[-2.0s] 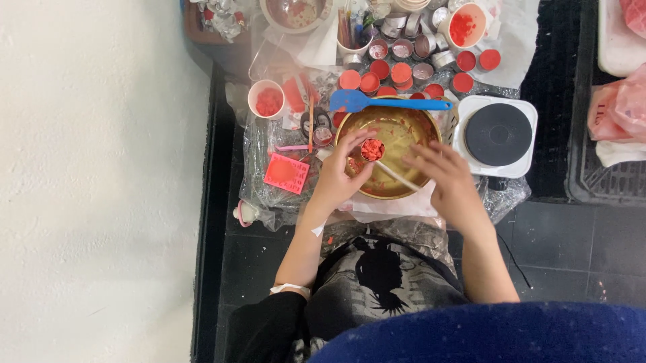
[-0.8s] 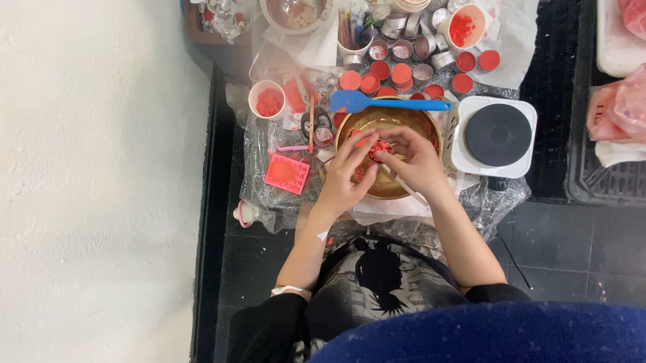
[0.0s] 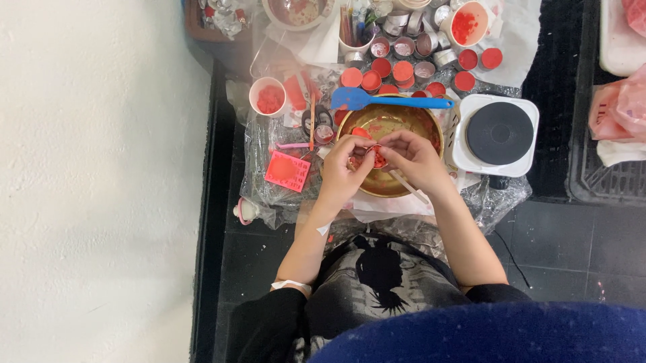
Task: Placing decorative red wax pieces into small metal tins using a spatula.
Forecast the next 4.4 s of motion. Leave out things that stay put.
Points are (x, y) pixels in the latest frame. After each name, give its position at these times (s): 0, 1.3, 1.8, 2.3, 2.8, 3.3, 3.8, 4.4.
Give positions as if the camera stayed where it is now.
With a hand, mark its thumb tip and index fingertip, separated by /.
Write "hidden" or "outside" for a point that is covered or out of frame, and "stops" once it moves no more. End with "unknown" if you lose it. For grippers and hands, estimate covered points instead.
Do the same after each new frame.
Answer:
small metal tin of red wax pieces: (376, 157) (384, 155) (369, 147) (344, 135) (345, 134) (345, 133) (349, 133) (351, 137)
white long-handled spoon coated in red wax: (396, 174) (396, 174) (396, 174) (414, 137) (403, 149) (416, 145) (420, 139) (420, 139)
left hand: (372, 153)/(371, 145) (386, 171)/(373, 132) (373, 158)/(356, 128) (351, 149)/(323, 121) (352, 147)/(323, 119) (352, 146)/(325, 119) (357, 146)/(329, 118) (359, 149)/(336, 121)
right hand: (383, 151)/(380, 144) (384, 152)/(387, 141) (383, 156)/(385, 132) (400, 144)/(392, 130) (395, 156)/(381, 148) (402, 159)/(398, 156) (377, 185)/(353, 175) (373, 184)/(363, 181)

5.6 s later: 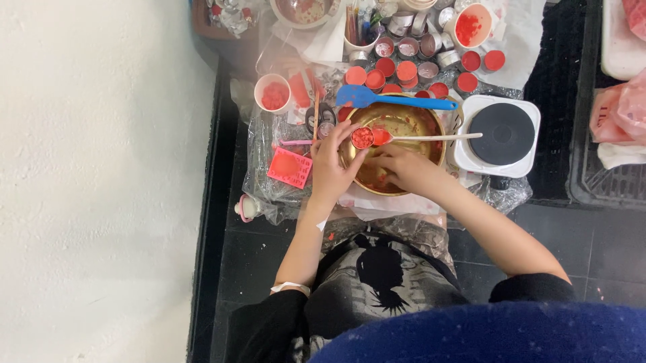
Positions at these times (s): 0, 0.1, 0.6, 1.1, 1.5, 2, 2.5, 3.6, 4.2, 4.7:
small metal tin of red wax pieces: (361, 138) (362, 137) (362, 138) (374, 145) (379, 148) (384, 153) (382, 156) (350, 133) (350, 134) (377, 151)
left hand: (367, 152)/(346, 122) (367, 151)/(348, 121) (367, 151)/(348, 121) (379, 162)/(363, 127) (379, 165)/(365, 130) (378, 168)/(372, 134) (378, 169)/(372, 137) (356, 146)/(333, 121) (357, 147)/(333, 122) (380, 167)/(369, 133)
right hand: (386, 181)/(366, 162) (383, 179)/(368, 167) (379, 182)/(370, 179) (381, 149)/(381, 138) (386, 148)/(380, 132) (381, 160)/(376, 141) (386, 151)/(377, 146) (394, 183)/(387, 161) (383, 179)/(383, 174) (385, 157)/(385, 147)

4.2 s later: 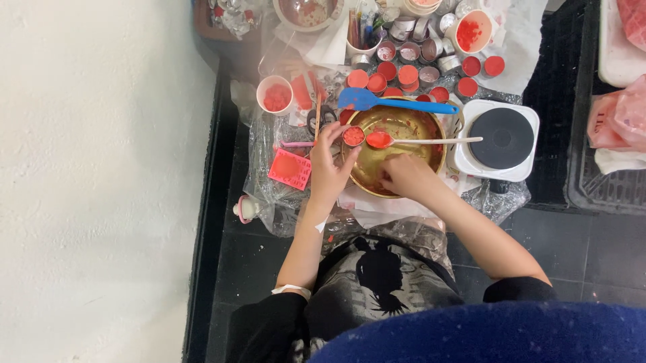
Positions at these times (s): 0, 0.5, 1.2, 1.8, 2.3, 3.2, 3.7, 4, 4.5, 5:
small metal tin of red wax pieces: (353, 136) (380, 153) (385, 154) (386, 158) (385, 158) (385, 157) (383, 157) (382, 157) (385, 161) (387, 161)
left hand: (359, 149)/(337, 124) (383, 169)/(372, 136) (386, 168)/(376, 136) (383, 172)/(375, 145) (391, 172)/(372, 137) (389, 172)/(373, 140) (387, 167)/(375, 142) (386, 171)/(376, 133) stops
right hand: (383, 181)/(384, 177) (387, 159)/(388, 150) (386, 157)/(386, 136) (381, 158)/(384, 136) (386, 150)/(383, 128) (387, 152)/(381, 130) (389, 150)/(390, 127) (389, 154)/(389, 129) (387, 157)/(391, 130) (395, 164)/(389, 132)

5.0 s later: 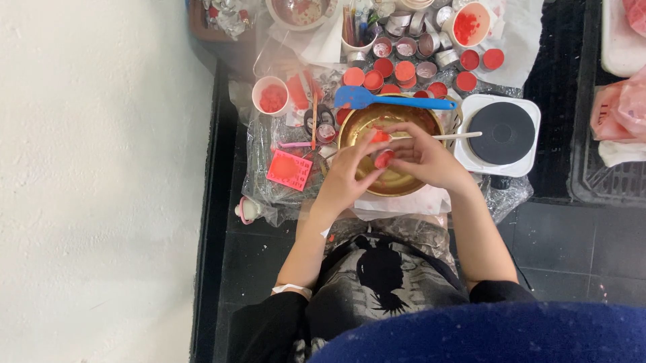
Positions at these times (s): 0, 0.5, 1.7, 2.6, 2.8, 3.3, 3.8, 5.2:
small metal tin of red wax pieces: (384, 159) (389, 166) (379, 157) (376, 152) (363, 149) (311, 120) (325, 105) (325, 105)
white long-handled spoon coated in red wax: (426, 137) (426, 137) (426, 137) (426, 137) (426, 137) (412, 151) (422, 156) (419, 173)
left hand: (383, 172)/(370, 127) (387, 181)/(384, 133) (383, 170)/(365, 126) (382, 166)/(357, 123) (369, 163)/(352, 131) (323, 129)/(294, 103) (335, 114)/(307, 77) (387, 162)/(383, 139)
right hand: (392, 162)/(386, 129) (387, 174)/(381, 131) (383, 155)/(378, 145) (389, 152)/(386, 139) (390, 158)/(388, 143) (393, 149)/(392, 142) (412, 152)/(418, 131) (399, 166)/(398, 161)

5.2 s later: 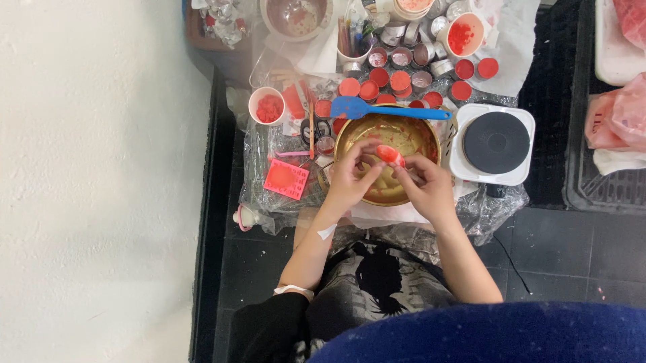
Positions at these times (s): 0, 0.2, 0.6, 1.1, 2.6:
white long-handled spoon coated in red wax: (416, 176) (414, 178) (418, 172) (353, 23) (325, 45)
left hand: (385, 166)/(380, 143) (385, 166)/(379, 145) (345, 169)/(343, 152) (333, 151)/(339, 137) (363, 136)/(365, 119)
right hand: (396, 170)/(395, 165) (395, 171)/(397, 165) (409, 174)/(397, 162) (334, 21)/(322, 2) (389, 168)/(391, 157)

